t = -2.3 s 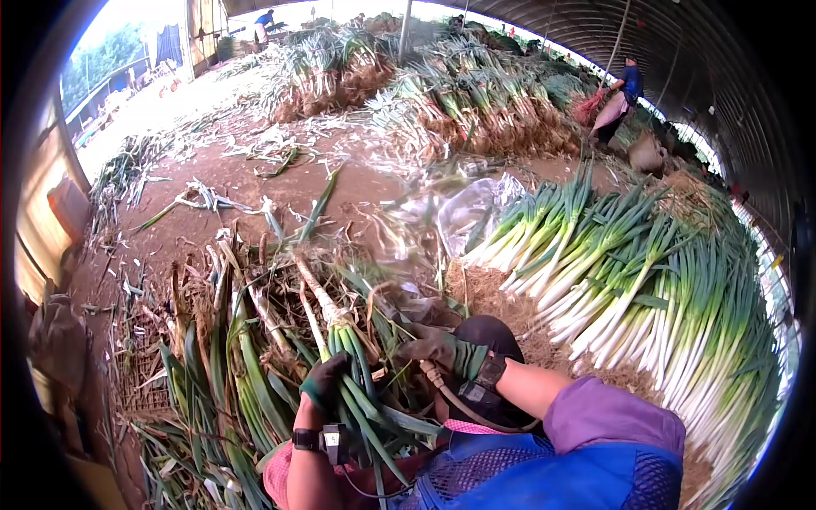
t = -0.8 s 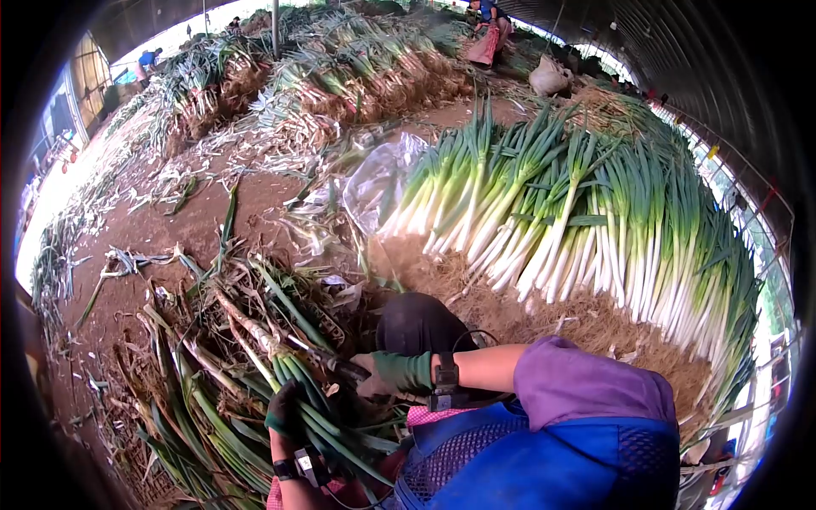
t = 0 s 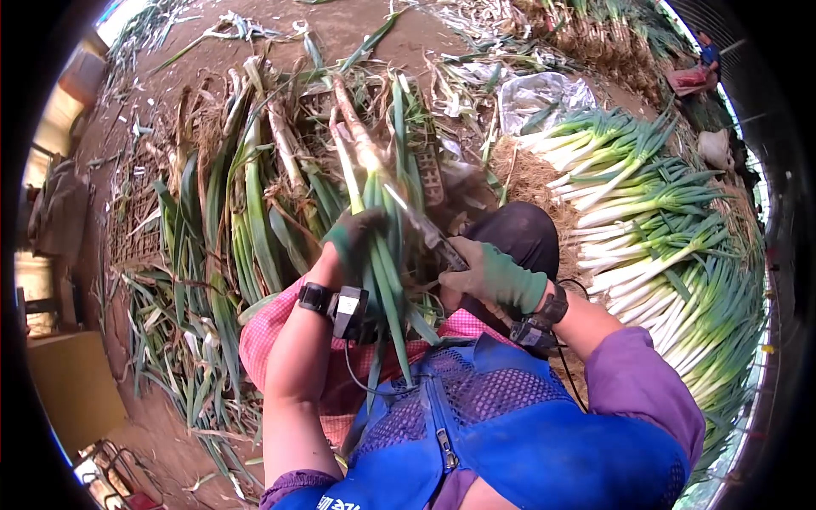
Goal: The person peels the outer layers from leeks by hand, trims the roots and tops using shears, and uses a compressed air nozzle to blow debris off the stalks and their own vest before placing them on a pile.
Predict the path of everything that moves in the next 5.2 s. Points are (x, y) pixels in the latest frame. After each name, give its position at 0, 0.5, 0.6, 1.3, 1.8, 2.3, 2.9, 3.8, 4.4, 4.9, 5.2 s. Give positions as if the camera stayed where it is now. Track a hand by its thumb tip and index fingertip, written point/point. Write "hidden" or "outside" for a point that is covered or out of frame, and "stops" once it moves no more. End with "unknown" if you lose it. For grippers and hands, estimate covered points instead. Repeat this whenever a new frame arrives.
compressed air nozzle with hose: (433, 238) (418, 205) (429, 226) (375, 144) (367, 118) (391, 157) (403, 155) (379, 183) (398, 197) (357, 148) (358, 164)
small bunch of leeks: (372, 189) (362, 184) (359, 183) (360, 183) (362, 180) (367, 185) (380, 190) (374, 204) (376, 210) (372, 203) (372, 204)
left hand: (381, 208)/(390, 219) (375, 203)/(391, 212) (374, 200)/(391, 209) (364, 200)/(383, 203) (363, 203)/(377, 204) (375, 203)/(394, 204) (360, 194)/(367, 199) (393, 246)/(390, 243) (394, 230)/(396, 239) (400, 240)/(396, 241) (398, 238)/(394, 241)
right hand: (445, 280)/(445, 264) (425, 238)/(432, 224) (439, 258)/(441, 238) (381, 171)/(388, 168) (385, 152)/(386, 146) (390, 174)/(401, 177) (401, 187)/(407, 175) (391, 208)/(401, 205) (405, 215)/(417, 207) (364, 171)/(380, 171) (367, 181)/(381, 177)

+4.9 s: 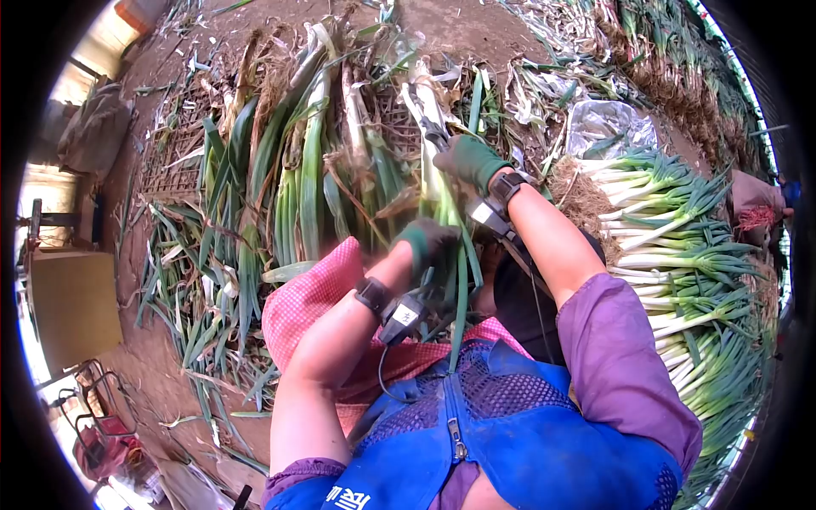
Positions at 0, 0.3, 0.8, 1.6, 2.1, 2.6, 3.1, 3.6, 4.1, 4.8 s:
compressed air nozzle with hose: (436, 135) (434, 152) (438, 165) (463, 141) (449, 150) (438, 172) stops
small bunch of leeks: (436, 194) (436, 195) (437, 193) (407, 183) (393, 179) (402, 182) (391, 187) (394, 184) (398, 173) (373, 171)
left hand: (456, 238)/(450, 238) (455, 237)/(450, 238) (453, 228)/(449, 235) (392, 157)/(391, 152) (386, 163)/(381, 150) (415, 170)/(410, 165) (415, 152)/(413, 155) (423, 184)/(424, 166) (429, 187)/(428, 179) (405, 179)/(408, 168)
right hand: (436, 159)/(451, 163) (438, 171)/(451, 170) (432, 181)/(439, 184) (454, 144)/(468, 139) (421, 181)/(426, 176) (410, 230)/(411, 195) (392, 265)/(394, 236) (427, 129)/(429, 95) (460, 91)/(456, 84) (501, 307)/(489, 303)

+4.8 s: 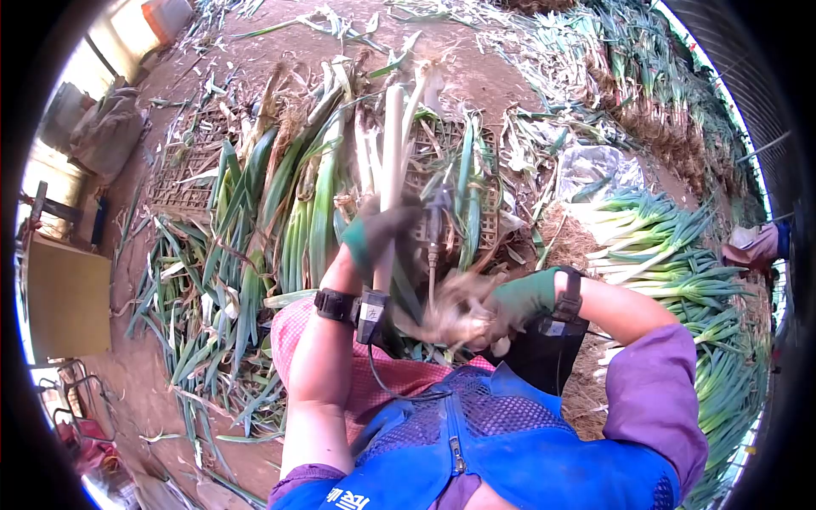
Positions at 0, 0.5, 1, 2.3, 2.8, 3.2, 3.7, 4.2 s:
small bunch of leeks: (389, 204) (397, 201) (387, 214) (514, 205) (528, 209) (733, 242) (676, 316) (648, 308)
left hand: (416, 213)/(418, 204) (424, 216)/(430, 206) (420, 213)/(427, 195) (466, 238)/(462, 211) (481, 231)/(482, 221) (435, 200)/(431, 194) (434, 245)/(430, 245) (430, 265)/(423, 264)
right hand: (496, 330)/(485, 328) (478, 62)/(471, 45) (542, 89)/(526, 57) (571, 183)/(566, 175) (582, 193)/(573, 182) (727, 247)/(728, 234) (679, 306)/(678, 305) (654, 304)/(653, 303)

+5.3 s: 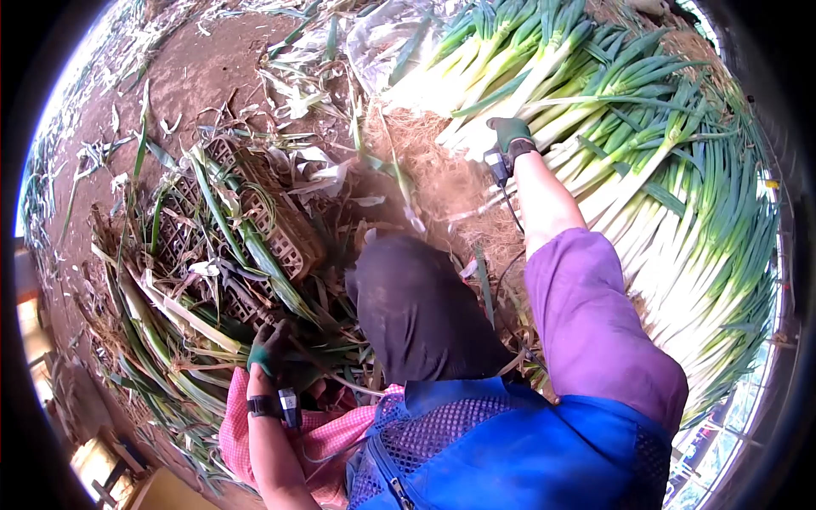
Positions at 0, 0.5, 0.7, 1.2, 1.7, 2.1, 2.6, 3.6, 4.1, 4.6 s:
compressed air nozzle with hose: (240, 287) (240, 287) (234, 281) (212, 249) (221, 266) (230, 265) (225, 274) (231, 272) (233, 257) (269, 302)
small bunch of leeks: (525, 108) (529, 83) (531, 81) (531, 81) hidden hidden hidden hidden hidden hidden
leek with long green leaves: hidden hidden hidden hidden (182, 352) (182, 352) (205, 353) (222, 296) hidden (227, 307)
left hand: (280, 322)/(284, 320) (279, 319)/(282, 318) (269, 315)/(272, 314) (250, 329)/(257, 326) (285, 346)/(279, 339) (191, 344)/(175, 357) (227, 357)/(222, 365) (234, 308)/(228, 301) unknown
right hand: (488, 118)/(492, 127) (495, 90)/(503, 101) (497, 120)/(502, 131) (362, 161)/(369, 149) (233, 327)/(242, 271) (241, 322)/(246, 287) (238, 331)/(239, 289) (244, 327)/(242, 259) (244, 313)/(252, 262) (271, 344)/(288, 324)

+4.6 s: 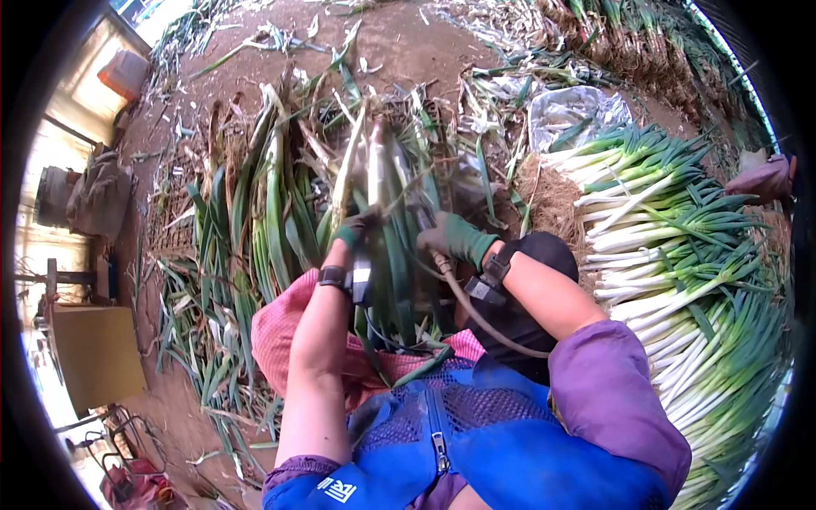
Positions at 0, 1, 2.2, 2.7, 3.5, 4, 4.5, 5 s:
compressed air nozzle with hose: (425, 219) (426, 304) (391, 186) (407, 209) (426, 210) (426, 244) (425, 286) (396, 237)
leek with long green leaves: (377, 204) (381, 243) (371, 245) (365, 228) (370, 180) stops
leek with tan outer skin: (338, 204) (338, 204) (338, 204) (338, 204) (371, 216) (357, 157) (389, 231) (371, 216)
left hand: (377, 211)/(380, 217) (379, 241)/(384, 242) (383, 250)/(394, 254) (385, 230)/(393, 236) (371, 234)/(360, 222) (368, 200)/(369, 184) (385, 263)/(388, 252) (374, 227)/(376, 231)
right hand: (418, 241)/(433, 241) (444, 341)/(442, 313) (400, 217)/(414, 205) (411, 238)/(427, 221) (424, 238)/(440, 224) (421, 238)/(430, 230) (437, 318)/(440, 294) (405, 260)/(416, 243)

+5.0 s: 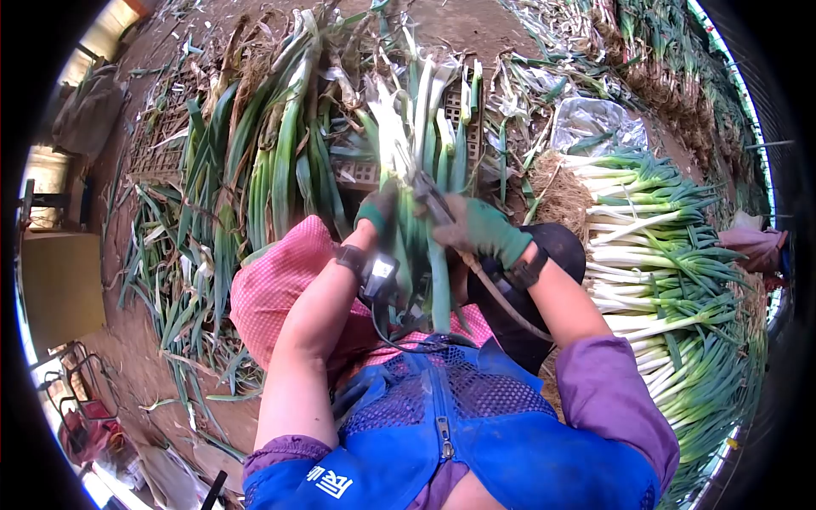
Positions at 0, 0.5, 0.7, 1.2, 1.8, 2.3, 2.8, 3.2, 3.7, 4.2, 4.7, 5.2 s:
compressed air nozzle with hose: (431, 201) (461, 237) (462, 248) (433, 198) (429, 137) (453, 172) (465, 194) (486, 200) (445, 188) (448, 165) (445, 171) (436, 249)
leek with tan outer skin: (396, 172) (407, 175) (405, 175) (396, 175) (405, 153) (415, 154) (421, 149) stops
leek with brown dirty stalk: (353, 105) (353, 105) (353, 105) (353, 105) (353, 105) (353, 105) (353, 105) (353, 105) (353, 105) (353, 105) (360, 121) (362, 166)
left hand: (393, 184)/(391, 189) (409, 183)/(418, 189) (405, 180)/(416, 191) (393, 180)/(392, 196) (416, 172)/(424, 174) (410, 182)/(406, 184) (400, 159)/(409, 164) (370, 167)/(352, 166) (376, 143)/(371, 144) (372, 132)/(368, 129) (370, 140)/(377, 149) (378, 180)/(386, 193)
right hand: (438, 228)/(448, 213) (467, 267)/(478, 248) (472, 287)/(481, 264) (445, 227)/(456, 207) (430, 165)/(443, 153) (451, 193)/(466, 178) (463, 223)/(473, 201) (479, 226)/(497, 215) (445, 217)/(452, 200) (440, 190)/(452, 179) (439, 198)/(456, 189) (439, 282)/(443, 263)

